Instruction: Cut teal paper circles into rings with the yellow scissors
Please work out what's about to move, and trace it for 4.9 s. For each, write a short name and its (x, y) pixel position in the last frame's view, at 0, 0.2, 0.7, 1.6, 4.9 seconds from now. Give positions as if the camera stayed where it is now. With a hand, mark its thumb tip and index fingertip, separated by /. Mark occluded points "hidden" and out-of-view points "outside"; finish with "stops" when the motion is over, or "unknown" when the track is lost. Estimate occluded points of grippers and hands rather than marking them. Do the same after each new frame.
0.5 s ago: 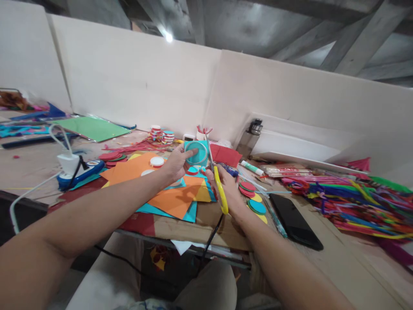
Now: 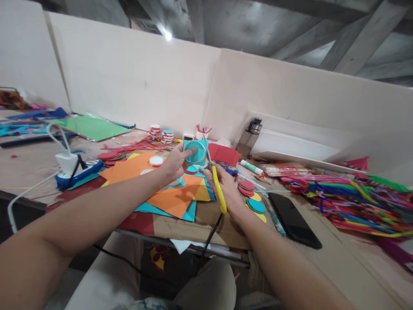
right hand: (203, 170)/(203, 169) (203, 171)/(204, 172) (202, 172)/(204, 172) (204, 171)/(210, 177) (203, 172)/(203, 172)

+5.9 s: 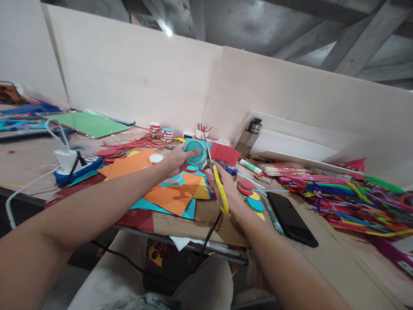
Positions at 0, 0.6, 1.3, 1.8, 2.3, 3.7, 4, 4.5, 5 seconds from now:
right hand: (204, 170)/(202, 165) (205, 169)/(204, 172) (202, 171)/(202, 167) (202, 172)/(201, 167) (203, 171)/(202, 170) (202, 172)/(208, 177) stops

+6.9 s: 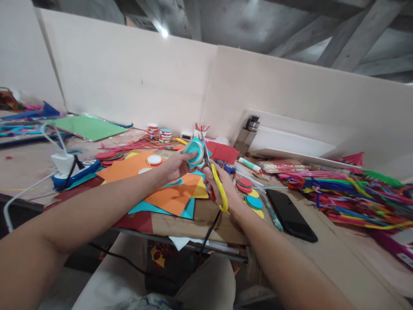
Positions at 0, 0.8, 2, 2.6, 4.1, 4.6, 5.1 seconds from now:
left hand: (200, 153)/(197, 153) (204, 156)/(197, 154) (195, 149)/(190, 144) (196, 147)/(194, 143) (201, 153)/(197, 151) stops

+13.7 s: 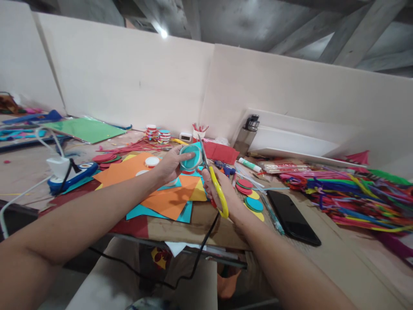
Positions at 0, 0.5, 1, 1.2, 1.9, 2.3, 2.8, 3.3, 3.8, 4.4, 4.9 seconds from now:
left hand: (199, 154)/(192, 151) (197, 151)/(192, 149) (199, 155)/(196, 154) (198, 155)/(195, 153) (196, 151)/(192, 151) (199, 157)/(194, 153) (196, 155)/(192, 154) (190, 145)/(191, 145) (199, 154)/(197, 154) stops

